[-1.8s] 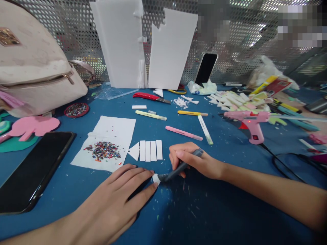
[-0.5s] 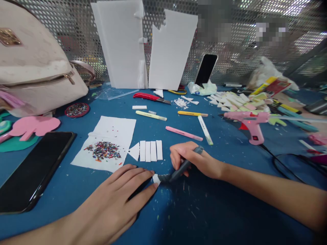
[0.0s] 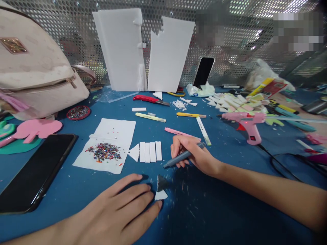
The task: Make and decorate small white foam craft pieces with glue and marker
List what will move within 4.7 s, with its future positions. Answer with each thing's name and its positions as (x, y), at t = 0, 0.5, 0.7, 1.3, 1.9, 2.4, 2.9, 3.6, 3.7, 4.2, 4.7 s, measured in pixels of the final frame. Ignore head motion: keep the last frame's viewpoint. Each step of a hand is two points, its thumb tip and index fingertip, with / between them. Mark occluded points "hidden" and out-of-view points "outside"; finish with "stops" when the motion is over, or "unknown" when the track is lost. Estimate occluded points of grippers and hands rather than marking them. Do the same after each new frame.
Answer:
dark grey marker: (184, 156) (185, 158) (185, 163) (185, 167) (184, 170) (183, 168) (185, 169) (185, 168) (181, 167) (186, 168) (184, 167)
left hand: (146, 224)/(162, 207) (146, 236)/(164, 227) (147, 230)/(164, 220) (151, 233)/(175, 206) (150, 239)/(172, 201) outside/(171, 201) outside/(171, 202) outside/(171, 200) outside/(171, 200) outside/(172, 200) outside/(171, 200)
right hand: (180, 137)/(177, 156) (181, 140)/(177, 159) (177, 149)/(178, 167) (176, 155)/(178, 174) (173, 161)/(178, 178) (172, 158)/(178, 177) (172, 157)/(178, 176) (172, 156)/(178, 175) stops

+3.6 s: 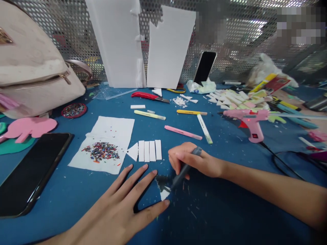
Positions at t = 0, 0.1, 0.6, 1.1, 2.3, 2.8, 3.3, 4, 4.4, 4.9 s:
left hand: outside/(172, 201) outside/(172, 201) outside/(173, 202) outside/(172, 202) outside/(171, 202) outside/(171, 202) outside/(171, 202) outside/(171, 204) (142, 240)/(170, 201) outside/(171, 203)

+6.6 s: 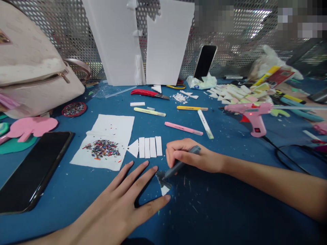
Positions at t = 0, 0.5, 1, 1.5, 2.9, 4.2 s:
right hand: (171, 155)/(175, 171) (172, 155)/(177, 173) (172, 159)/(176, 174) (171, 160)/(176, 174) (173, 162)/(177, 176) (172, 168)/(174, 176)

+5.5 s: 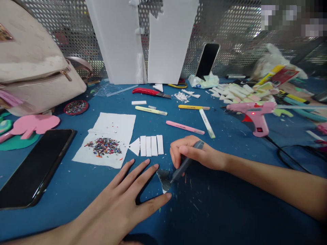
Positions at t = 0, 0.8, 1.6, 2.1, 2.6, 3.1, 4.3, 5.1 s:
left hand: outside/(172, 196) outside/(170, 196) (150, 215)/(167, 197) (151, 229)/(163, 198) (151, 233)/(163, 201) (153, 235)/(166, 204) (152, 243)/(165, 199) (153, 244)/(165, 200)
right hand: (177, 149)/(179, 168) (179, 145)/(181, 166) (175, 161)/(180, 175) (175, 152)/(179, 170) (175, 148)/(180, 167) (175, 149)/(179, 167) (176, 156)/(180, 172) (176, 154)/(180, 173)

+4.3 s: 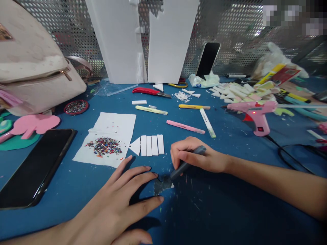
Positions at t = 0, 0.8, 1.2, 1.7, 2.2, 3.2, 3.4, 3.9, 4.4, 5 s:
right hand: (176, 155)/(180, 172) (176, 154)/(181, 173) (176, 151)/(180, 171) (175, 150)/(179, 169) (174, 149)/(179, 168) (174, 148)/(179, 168) (174, 148)/(179, 168) stops

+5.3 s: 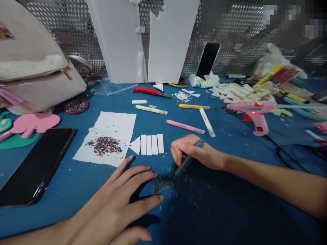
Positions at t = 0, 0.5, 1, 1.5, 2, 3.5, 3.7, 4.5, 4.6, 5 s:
right hand: (175, 144)/(180, 165) (175, 146)/(181, 168) (175, 145)/(183, 168) (175, 148)/(182, 168) (175, 150)/(182, 170) (174, 152)/(179, 168) (175, 150)/(177, 166) (174, 147)/(178, 165) stops

